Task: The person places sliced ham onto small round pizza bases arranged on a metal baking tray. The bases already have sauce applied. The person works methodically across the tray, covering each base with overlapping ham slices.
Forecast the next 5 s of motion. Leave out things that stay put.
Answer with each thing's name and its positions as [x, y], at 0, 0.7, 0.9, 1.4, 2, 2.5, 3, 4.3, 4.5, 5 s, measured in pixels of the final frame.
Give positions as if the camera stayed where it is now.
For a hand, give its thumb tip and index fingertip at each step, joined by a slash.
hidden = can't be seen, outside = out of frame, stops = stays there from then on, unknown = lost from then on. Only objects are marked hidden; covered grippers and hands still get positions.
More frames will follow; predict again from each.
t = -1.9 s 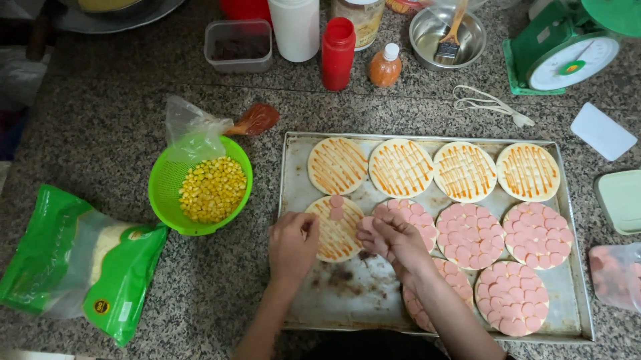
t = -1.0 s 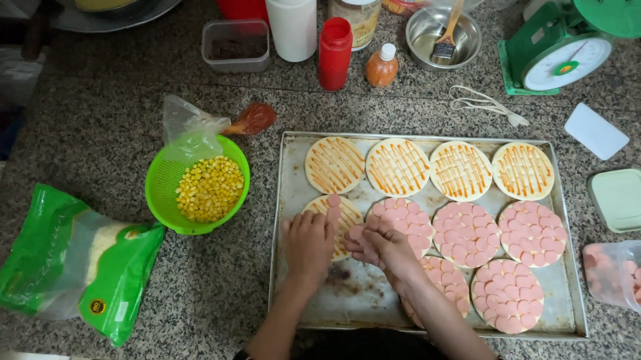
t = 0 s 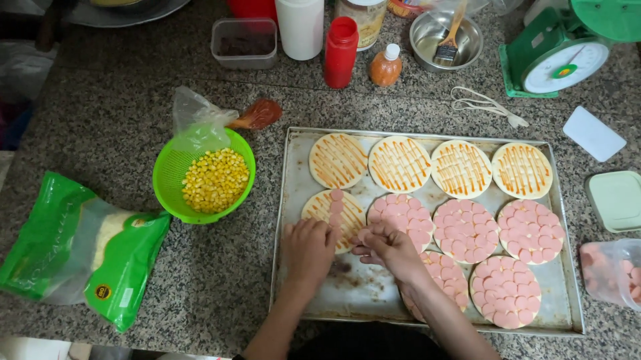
handful of pink ham slices: [365, 238] [352, 243] [361, 240] [361, 238] [361, 227] [359, 219] [354, 213] [366, 216] [357, 212] hidden
left hand: [337, 231]/[328, 236] [341, 236]/[336, 238] [326, 238]/[323, 240] [334, 241]/[327, 248] [311, 204]/[309, 206] [322, 194]/[317, 202] [345, 203]/[342, 203] [320, 193]/[313, 198] [356, 207]/[349, 192] [312, 139]/[312, 142]
right hand: [365, 235]/[360, 232] [352, 244]/[347, 239] [365, 237]/[360, 235] [365, 238]/[359, 233] [360, 222]/[352, 213] [364, 211]/[359, 206] [357, 207]/[350, 201] [379, 182]/[372, 179] [373, 168]/[367, 163] [419, 99]/[396, 95]

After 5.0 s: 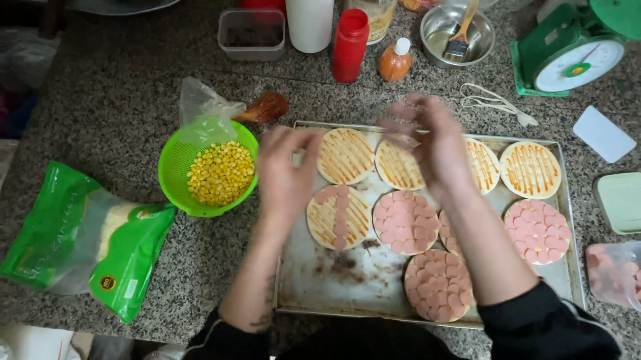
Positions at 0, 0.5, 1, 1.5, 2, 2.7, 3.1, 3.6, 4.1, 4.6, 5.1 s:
clear plastic tub of ham slices: [615, 274] [615, 274] [615, 274] [615, 274] [615, 274] [615, 274] [617, 266] [605, 259] [614, 267] [614, 270] [616, 275]
left hand: [321, 136]/[321, 139] [310, 189]/[306, 192] [318, 207]/[309, 210] [316, 207]/[306, 213] [391, 254]/[403, 239] [554, 309]/[559, 293] [638, 304]/[618, 273] [628, 274]/[596, 237] [620, 273]/[613, 242] [626, 272]/[623, 248] outside/[640, 248]
right hand: [432, 96]/[408, 92] [400, 172]/[392, 174] [388, 192]/[378, 197] [386, 194]/[378, 198] [400, 186]/[373, 187] outside [640, 266]/[615, 252] [603, 270]/[580, 250] [610, 294]/[597, 290] [603, 299]/[589, 287] outside/[623, 255]

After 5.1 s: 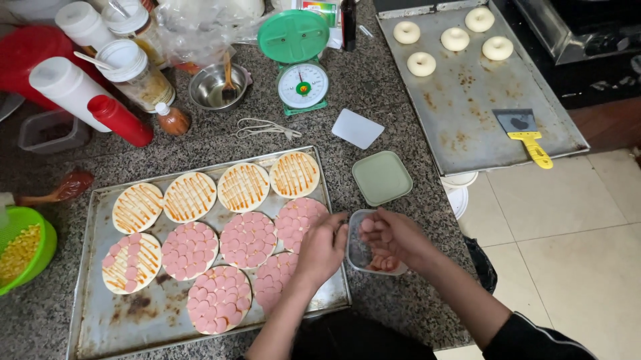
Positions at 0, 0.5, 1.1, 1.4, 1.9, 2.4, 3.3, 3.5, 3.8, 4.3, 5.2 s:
handful of pink ham slices: [370, 228] [315, 246] [160, 285] [128, 282] [131, 270] [128, 273] [141, 275] [143, 277] [139, 281] [140, 283] [141, 272]
left hand: [346, 227]/[349, 216] [306, 250]/[302, 245] [135, 288]/[138, 290] [79, 286]/[85, 290] [96, 273]/[101, 280] [90, 276]/[91, 281] [105, 284]/[108, 289] [109, 284]/[109, 291] [98, 281]/[97, 288] [102, 285]/[107, 285] [115, 288]/[115, 295]
right hand: [380, 213]/[363, 224] [319, 245]/[313, 237] [161, 282]/[166, 280] [122, 280]/[127, 271] [127, 267]/[128, 271] [125, 272]/[129, 271] [141, 266]/[139, 268] [139, 259]/[139, 263] [132, 249]/[136, 252] [132, 275]/[136, 272] [135, 272]/[144, 269]

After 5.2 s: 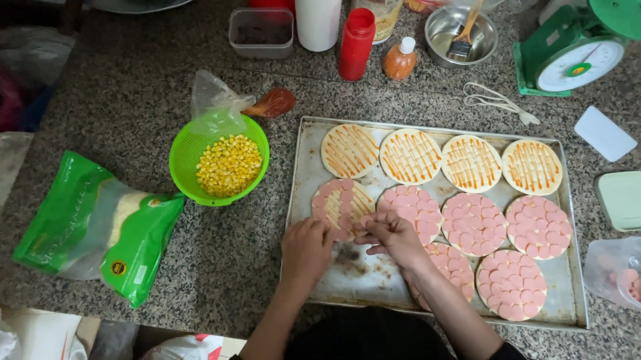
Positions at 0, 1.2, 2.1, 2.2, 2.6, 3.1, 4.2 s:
clear plastic tub of ham slices: [614, 272] [614, 272] [614, 272] [614, 272] [614, 272] [614, 272] [634, 272]
left hand: [333, 231]/[326, 237] [337, 197]/[333, 200] [336, 188]/[332, 201] [336, 189]/[331, 203] [334, 191]/[328, 204] [330, 197]/[331, 200] [585, 264]/[579, 248]
right hand: [365, 223]/[363, 220] [373, 210]/[356, 216] [370, 214]/[356, 217] [369, 215]/[355, 217] [369, 216]/[356, 218] [373, 215]/[360, 216] outside

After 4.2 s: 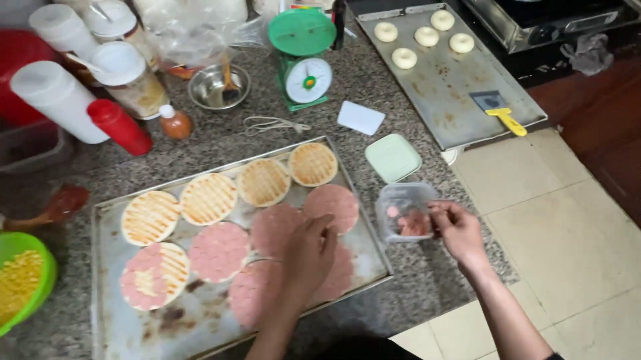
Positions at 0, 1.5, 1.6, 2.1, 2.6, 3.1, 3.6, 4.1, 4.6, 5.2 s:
handful of pink ham slices: [413, 222] [419, 191] [419, 189] [318, 222] [186, 268] [221, 271] [313, 232] [342, 244] [337, 237] [273, 249]
left hand: [335, 229]/[333, 217] [396, 198]/[391, 186] [398, 196]/[395, 185] [319, 238]/[315, 233] [166, 288]/[165, 284] [172, 285]/[173, 291] [204, 257]/[209, 261] [266, 227]/[266, 232] [277, 219]/[279, 225] [256, 250]/[258, 252]
right hand: [437, 211]/[431, 205] [418, 192]/[404, 191] [418, 187]/[401, 187] [313, 217]/[301, 219] [190, 257]/[183, 259] [226, 261]/[220, 262] [319, 219]/[317, 223] [347, 231]/[343, 231] [335, 232]/[333, 230] [272, 246]/[274, 245]

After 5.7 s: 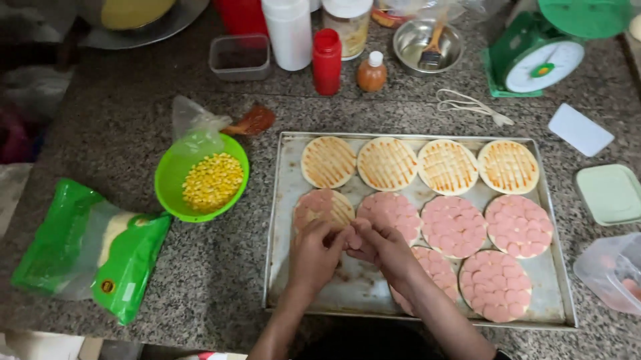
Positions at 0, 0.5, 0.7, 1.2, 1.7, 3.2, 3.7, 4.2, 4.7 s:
handful of pink ham slices: [358, 238] [350, 234] [348, 234] [350, 230] [351, 228] [352, 230] [346, 226] [343, 226] [333, 230]
left hand: [347, 231]/[345, 233] [301, 214]/[300, 212] [316, 216]/[313, 219] [313, 214]/[308, 222] [331, 229]/[333, 225] [314, 229]/[310, 231] [333, 229]/[331, 228] [325, 227]/[324, 227] [320, 221]/[322, 225]
right hand: [357, 220]/[349, 227] [351, 220]/[347, 222] [348, 223]/[345, 221] [349, 223]/[347, 220] [350, 223]/[346, 218] [350, 222]/[345, 219] [339, 221]/[337, 218] [339, 218]/[336, 217] [332, 222]/[331, 221]

